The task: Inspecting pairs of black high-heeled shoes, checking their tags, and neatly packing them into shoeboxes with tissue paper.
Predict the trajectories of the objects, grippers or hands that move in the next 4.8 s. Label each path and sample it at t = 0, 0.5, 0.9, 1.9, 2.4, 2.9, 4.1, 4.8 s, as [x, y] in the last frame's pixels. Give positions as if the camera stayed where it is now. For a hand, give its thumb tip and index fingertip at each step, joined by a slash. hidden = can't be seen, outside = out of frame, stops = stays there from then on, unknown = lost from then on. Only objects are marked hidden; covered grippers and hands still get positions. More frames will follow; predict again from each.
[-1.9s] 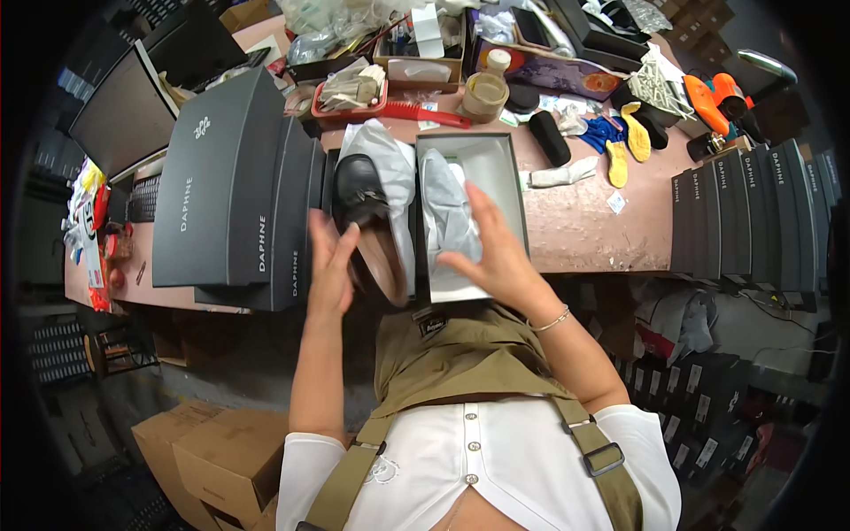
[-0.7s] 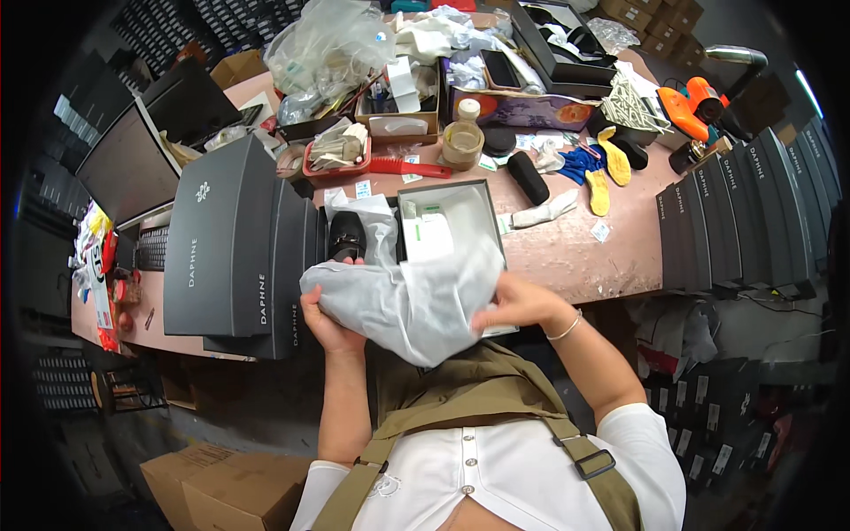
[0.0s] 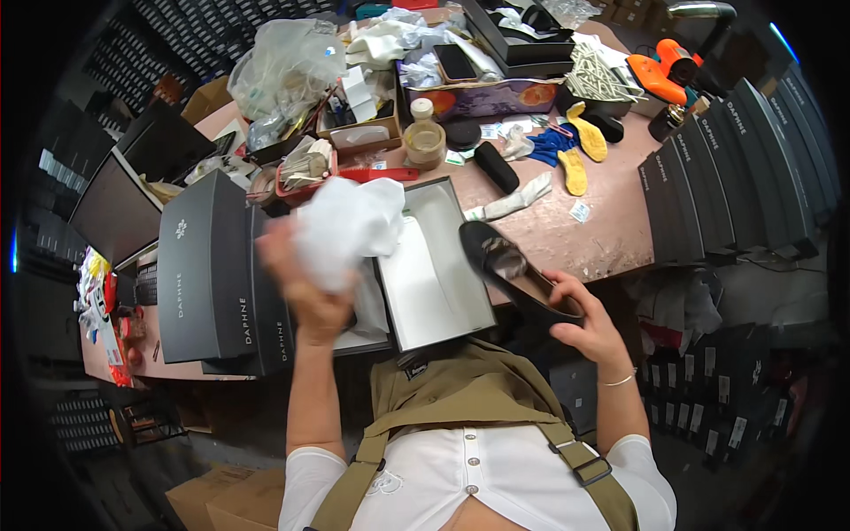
black heeled loafer: [518, 273] [409, 310] [394, 317] [346, 310] [317, 314] [356, 345] [413, 424] [406, 422]
white translucent shoe bag: [345, 228] [403, 269] stops
white shoe toe insert: hidden hidden hidden [365, 325] [414, 269] stops
left hand: [338, 256]/[298, 230] [361, 270]/[406, 265] [340, 292]/[373, 273] [297, 305]/[330, 285] [275, 348]/[298, 277] [331, 401]/[313, 301] [367, 527]/[386, 490] [394, 519]/[369, 470]
right hand: [549, 337]/[554, 304] [468, 364]/[438, 335] [399, 316]/[400, 312] [405, 335]/[394, 325] [376, 314]/[339, 314] [383, 318]/[347, 324] [490, 475]/[411, 475] [482, 429]/[398, 423]

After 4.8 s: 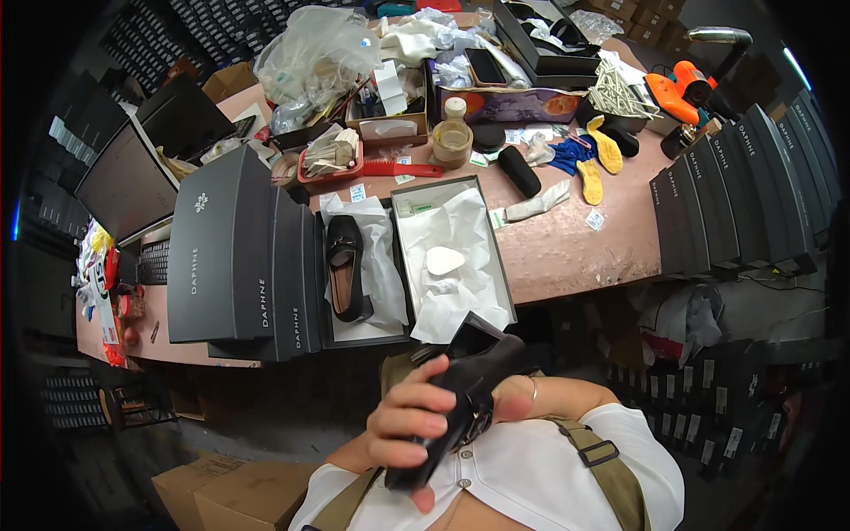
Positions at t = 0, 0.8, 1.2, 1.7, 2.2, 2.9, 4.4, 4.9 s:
black heeled loafer: [347, 267] [347, 267] [347, 267] [347, 267] [347, 267] [347, 267] [341, 267] [397, 288]
black heeled loafer: [454, 402] [423, 345] [423, 352] [417, 357] [412, 353] [409, 354] [475, 254] [470, 275]
white shoe toe insert: [444, 260] [447, 256] [436, 370] [421, 357] [411, 354] hidden hidden hidden
crumpled tissue wad: [442, 289] [442, 289] [442, 289] [442, 289] [435, 280] [414, 367] hidden hidden
left hand: [428, 508]/[415, 452] [376, 267]/[414, 271] [378, 286]/[412, 283] [371, 295]/[404, 291] [357, 296]/[393, 288] [358, 298]/[393, 291] [321, 289]/[329, 270] [375, 314]/[405, 299]
right hand: [530, 408]/[441, 406] [451, 259]/[441, 250] [464, 387]/[447, 369] [439, 378]/[434, 374] [449, 286]/[438, 267] [429, 381]/[419, 353] [479, 257]/[460, 247] [467, 286]/[451, 264]

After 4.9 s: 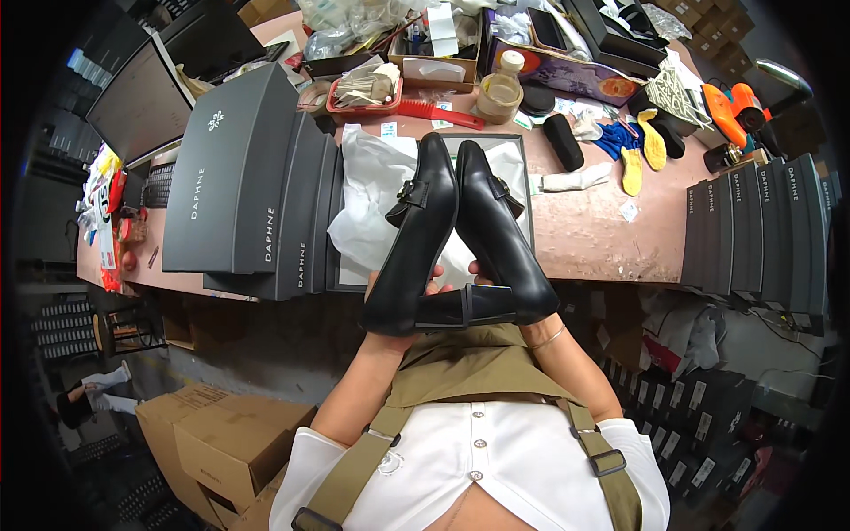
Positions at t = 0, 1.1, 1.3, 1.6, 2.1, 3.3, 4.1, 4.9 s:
black heeled loafer: [416, 239] [363, 195] stops
black heeled loafer: [499, 239] [440, 220] [438, 204] [457, 189] [456, 196] [444, 191] [448, 206] [433, 201]
small white wiping cloth: [586, 127] [586, 127] [586, 127] [586, 127] [582, 127] [467, 277] [472, 257] [506, 326]
left hand: [389, 263]/[425, 253] [413, 228]/[447, 204] [408, 213]/[441, 200] [426, 194]/[455, 183] [429, 201]/[448, 190] [423, 201]/[459, 191] [422, 214]/[463, 210] [393, 207]/[433, 190]
right hand: [494, 251]/[480, 223] [513, 199]/[508, 195] [574, 180]/[572, 174] [592, 132]/[593, 131] [589, 119]/[598, 116] [473, 293]/[468, 269] [484, 298]/[470, 266] [526, 304]/[497, 284]

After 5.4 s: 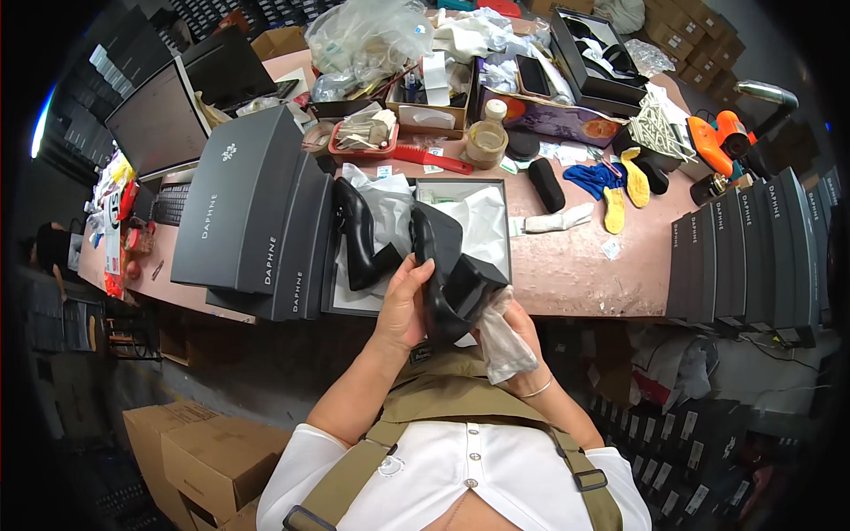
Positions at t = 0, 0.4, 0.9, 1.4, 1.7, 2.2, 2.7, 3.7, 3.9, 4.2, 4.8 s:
black heeled loafer: [446, 272] [433, 256] [455, 229] [469, 167] [427, 168] [435, 253] [423, 241] [470, 231] [470, 226] [473, 194] [489, 278]
small white wiping cloth: [502, 340] [530, 326] [544, 200] [580, 153] stops
black oval polishing sponge: [546, 185] [546, 185] [546, 185] [523, 193] [505, 225] [469, 314] [513, 318] [522, 257] [503, 250] [523, 248] [508, 251]
left hand: [429, 264]/[434, 251] [439, 269]/[425, 253] [415, 277]/[409, 255] [428, 248]/[422, 231] [435, 225]/[421, 220] [399, 233]/[410, 224] [403, 265]/[420, 235] [460, 286]/[433, 234] [465, 279]/[433, 225] [443, 288]/[427, 217] [433, 334]/[443, 272]
right hand: [492, 302]/[475, 291] [530, 303]/[529, 281] [552, 185]/[547, 171] [535, 200]/[545, 190] [516, 244]/[516, 213] [460, 311]/[446, 297] [521, 338]/[509, 314] [526, 253]/[527, 232] [512, 250]/[514, 225] [525, 246]/[526, 222] [446, 265]/[455, 263]

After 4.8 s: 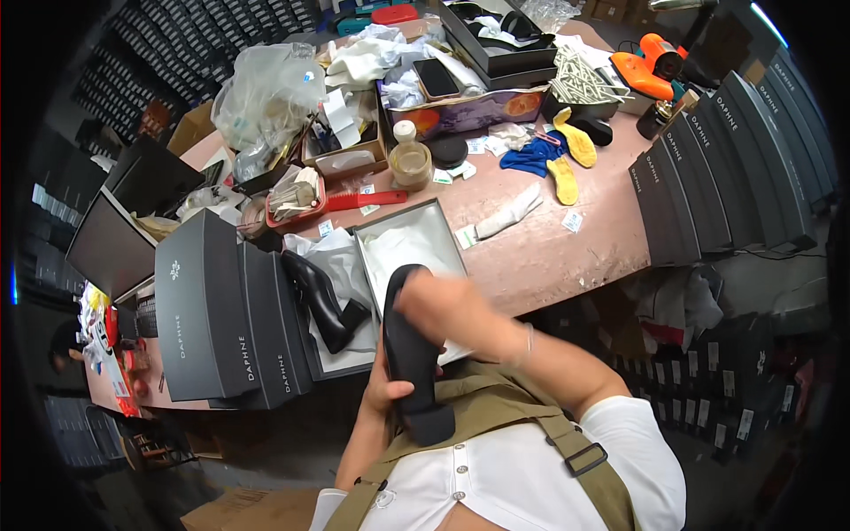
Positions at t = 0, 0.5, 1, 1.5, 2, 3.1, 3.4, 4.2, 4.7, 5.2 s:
black heeled loafer: [317, 296] [317, 294] [368, 310] [334, 290] [332, 314] [389, 332] [389, 337] [323, 314] stops
black heeled loafer: [413, 352] [364, 294] [364, 294] [364, 294] [384, 303] [424, 335] [434, 333] [402, 348] [399, 333] [397, 386]
black oval polishing sponge: [465, 269] [456, 274] [414, 293] [476, 185] [516, 202] [516, 202] [516, 202] [516, 202] [504, 207] [414, 367]
left hand: [412, 379]/[407, 312] [337, 304]/[300, 297] [375, 360]/[346, 307] [361, 331]/[329, 296] [330, 317]/[317, 313] [382, 362]/[403, 346] [384, 364]/[402, 347] [335, 301]/[363, 275] [392, 301]/[415, 291] [387, 327]/[406, 319]
right hand: [402, 311]/[409, 307] [456, 269]/[457, 269] [419, 313]/[413, 288] [455, 212]/[462, 181] [443, 291]/[446, 256] [508, 312]/[467, 318] [510, 310]/[471, 318] [451, 346]/[419, 338] [511, 217]/[506, 203] [424, 381]/[415, 374]

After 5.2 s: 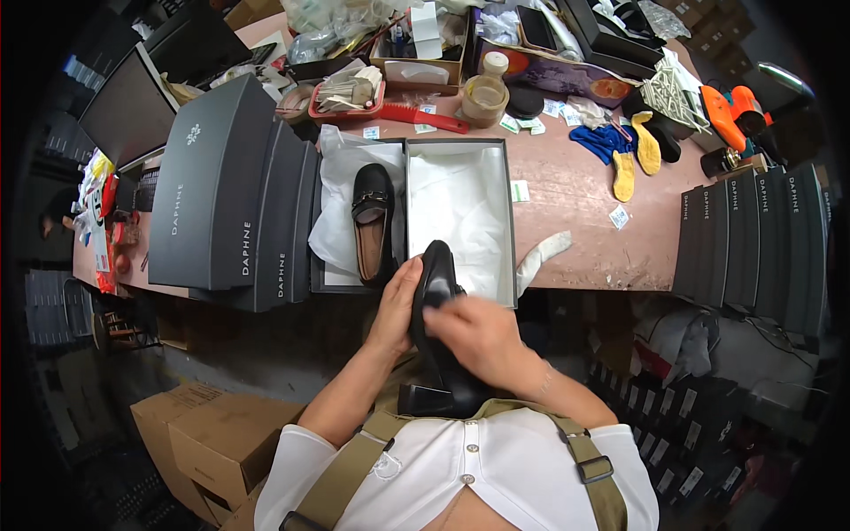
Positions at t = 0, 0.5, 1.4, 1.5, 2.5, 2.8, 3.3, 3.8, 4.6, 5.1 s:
black heeled loafer: [441, 329] [447, 323] [462, 254] [475, 256] [503, 305] [476, 277] [442, 293] [478, 247] [511, 245] [642, 223]
white translucent shoe bag: [343, 202] [343, 202] [343, 202] [343, 202] [411, 153] [389, 199] [389, 194] [465, 228] [498, 230] [628, 230]
black oval polishing sponge: [436, 308] [537, 169] [550, 159] stops
left hand: [414, 256]/[435, 254] [397, 248]/[441, 243] [449, 228]/[435, 189] [463, 231]/[447, 188] [421, 211]/[442, 174] [362, 261]/[352, 230] [416, 263]/[418, 241] [465, 311]/[480, 298] [499, 339]/[520, 326] [545, 313]/[564, 285]
right hand: [440, 327]/[435, 317] [539, 174]/[550, 155] [485, 338]/[486, 266] [482, 336]/[489, 272] [564, 343]/[509, 299] [485, 324]/[489, 274] [458, 324]/[444, 279] [521, 252]/[489, 226] [504, 304]/[510, 267] [636, 253]/[625, 226]

